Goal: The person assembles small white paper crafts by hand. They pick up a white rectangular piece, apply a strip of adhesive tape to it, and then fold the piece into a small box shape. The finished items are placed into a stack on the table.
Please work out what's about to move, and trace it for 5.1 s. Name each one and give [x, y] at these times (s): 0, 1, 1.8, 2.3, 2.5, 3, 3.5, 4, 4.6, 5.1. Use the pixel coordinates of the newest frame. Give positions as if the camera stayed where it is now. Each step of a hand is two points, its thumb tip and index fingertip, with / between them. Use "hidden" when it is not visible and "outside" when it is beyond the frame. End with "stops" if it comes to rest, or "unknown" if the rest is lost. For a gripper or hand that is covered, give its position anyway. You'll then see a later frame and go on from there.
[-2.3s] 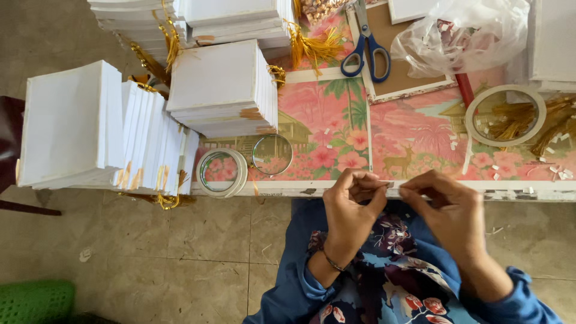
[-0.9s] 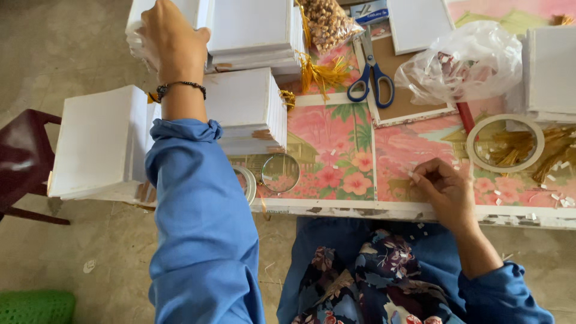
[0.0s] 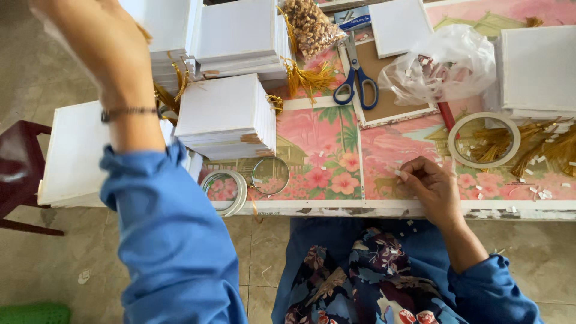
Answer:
thin roll of white adhesive tape: [484, 140] [484, 140] [484, 140] [484, 140] [484, 140] [484, 140] [484, 140] [484, 140] [491, 144] [487, 188]
small taped white tab: [399, 173] [435, 153] [430, 156] [429, 155] [429, 156] [428, 159] hidden hidden hidden hidden
left hand: outside/[95, 17] [346, 188]/[346, 181] [347, 192]/[348, 185] [347, 192]/[348, 186] [348, 193]/[349, 186] [347, 193]/[350, 186] [346, 187]/[342, 188] [352, 174]/[339, 185] [361, 174]/[356, 165] [451, 196]/[456, 187]
right hand: [397, 173]/[400, 175] [445, 150]/[440, 153] [433, 153]/[435, 158] [429, 152]/[436, 158] [433, 155]/[438, 159] [427, 155]/[432, 153] [447, 156]/[433, 160] [493, 165]/[489, 157] [477, 154]/[475, 150] [452, 190]/[430, 166]

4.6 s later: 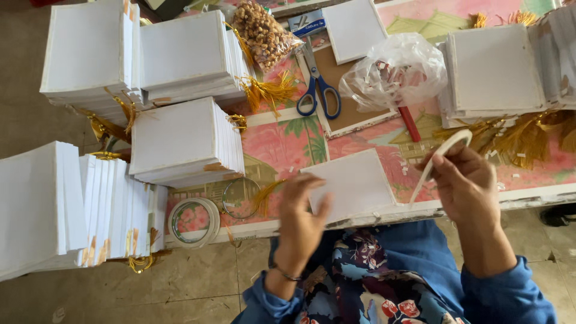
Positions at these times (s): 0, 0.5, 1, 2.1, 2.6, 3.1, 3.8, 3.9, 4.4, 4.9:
thin roll of white adhesive tape: [447, 153] [449, 201] [473, 197] [497, 177] [454, 184] [443, 195] [436, 198] [436, 198] [435, 199] [431, 204]
left hand: [330, 193]/[324, 184] [416, 208]/[421, 198] [388, 162]/[383, 163] [359, 114]/[359, 104] [354, 170]/[349, 164] [356, 181]/[354, 175] [353, 182]/[358, 175] [354, 183]/[358, 176] [359, 187]/[358, 180] [360, 189]/[356, 184]
right hand: [436, 158]/[435, 153] [417, 202]/[395, 175] [418, 175]/[413, 189] [441, 160]/[437, 170] [403, 166]/[403, 177] [393, 177]/[394, 188] [383, 180]/[385, 190] [382, 179]/[383, 188] [380, 180]/[381, 190] [378, 184]/[379, 193]

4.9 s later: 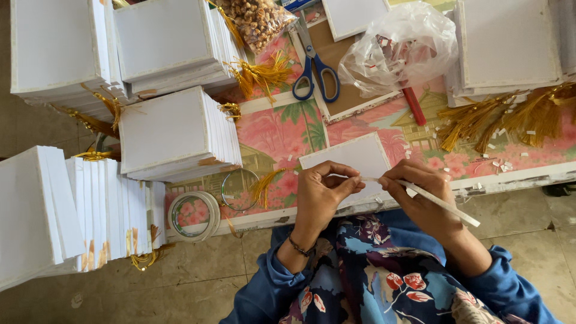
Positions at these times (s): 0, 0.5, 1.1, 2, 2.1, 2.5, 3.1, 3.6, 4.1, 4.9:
thin roll of white adhesive tape: [437, 202] [429, 218] [417, 229] [458, 207] [469, 190] [479, 136] [458, 140] stops
short strip of white tape: [370, 179] [366, 177] [354, 187] [322, 166] [318, 168] [320, 172] [347, 180] [344, 178] [344, 181] [347, 186]
left hand: [361, 181]/[357, 175] [353, 178]/[349, 173] [348, 179]/[337, 181] [318, 161]/[313, 161] [314, 166]/[311, 163] [315, 171]/[315, 167] [346, 179]/[345, 176] [341, 181]/[339, 166] [340, 186]/[335, 168] [344, 188]/[340, 184]
right hand: [381, 176]/[382, 185] [383, 179]/[380, 150] [366, 203]/[361, 198] [417, 180]/[395, 143] [427, 172]/[424, 119] [432, 169]/[454, 159] [355, 183]/[351, 185] [351, 176]/[348, 179] [349, 180]/[348, 182] [353, 186]/[351, 190]

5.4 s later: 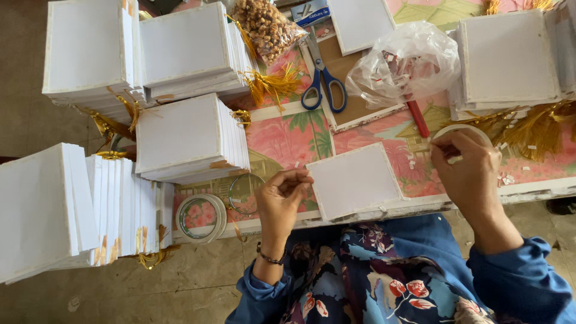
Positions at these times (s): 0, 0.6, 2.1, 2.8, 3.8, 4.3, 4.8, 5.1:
white rectangular booklet with gold tassel: [354, 181] [353, 181] [368, 176] stops
left hand: [309, 182]/[307, 175] [305, 182]/[304, 180] [309, 171]/[308, 171] [314, 166]/[310, 167] [318, 168]/[313, 168] [320, 165]/[316, 158] stops
right hand: [437, 148]/[434, 146] [383, 169]/[394, 161] [399, 183]/[415, 183] [399, 182]/[413, 180] [398, 182]/[412, 181] [396, 179]/[409, 178] [395, 179]/[410, 178] [395, 183]/[400, 174]

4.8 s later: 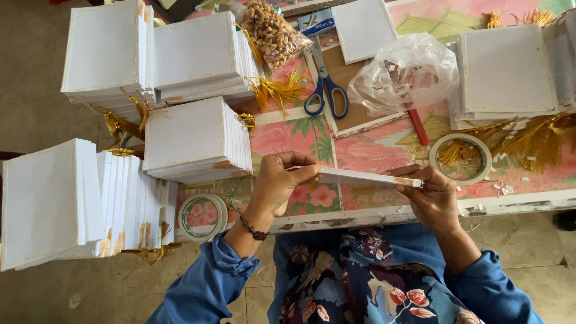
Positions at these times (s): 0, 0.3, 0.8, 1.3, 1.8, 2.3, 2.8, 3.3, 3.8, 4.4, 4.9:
white rectangular booklet with gold tassel: [370, 178] [370, 179] [386, 171] [561, 20] [521, 59] [512, 66] stops
left hand: [319, 169]/[316, 162] [319, 171]/[316, 162] [300, 168]/[304, 163] [303, 188]/[309, 187] [304, 189]/[311, 188] [306, 189]/[312, 188] [325, 194]/[321, 178] [342, 135]/[335, 104] [366, 94]/[373, 84] [388, 78]/[387, 75] [389, 77]/[388, 77]
right hand: [395, 185]/[409, 185] [394, 189]/[399, 181] [423, 183]/[425, 172] [571, 64]/outside [539, 86]/[549, 88] [551, 110]/[550, 128] [368, 195]/[367, 186] [373, 186]/[373, 184] [374, 186]/[373, 186] [375, 187]/[375, 188] [378, 186]/[377, 188]

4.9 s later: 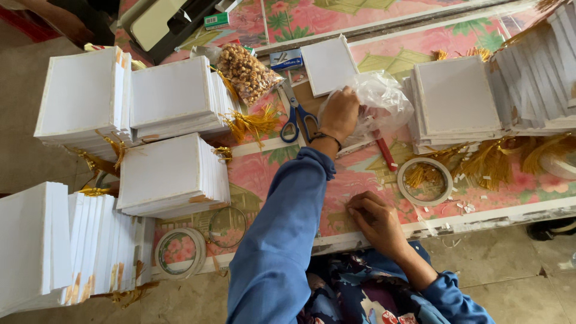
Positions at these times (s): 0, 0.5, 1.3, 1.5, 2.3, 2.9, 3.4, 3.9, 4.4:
thin roll of white adhesive tape: [425, 182] [425, 182] [425, 182] [425, 182] [425, 182] [425, 182] [425, 182] [434, 180] [415, 202]
small red and white paper bits: hidden [348, 133] [335, 190] [332, 191] stops
left hand: [355, 106]/[355, 106] [349, 133]/[346, 129] [328, 193]/[323, 182] [326, 194]/[323, 186] [333, 201]/[329, 193] [309, 210]/[311, 208] [302, 206]/[306, 206] [306, 208]/[305, 206] [293, 205]/[297, 200]
right hand: [349, 210]/[349, 211] [350, 210]/[350, 211] [343, 189]/[340, 184] [345, 188]/[341, 184] [334, 197]/[332, 197] [345, 192]/[344, 191] [416, 202]/[416, 195] [434, 185]/[442, 184] [408, 208]/[409, 201]

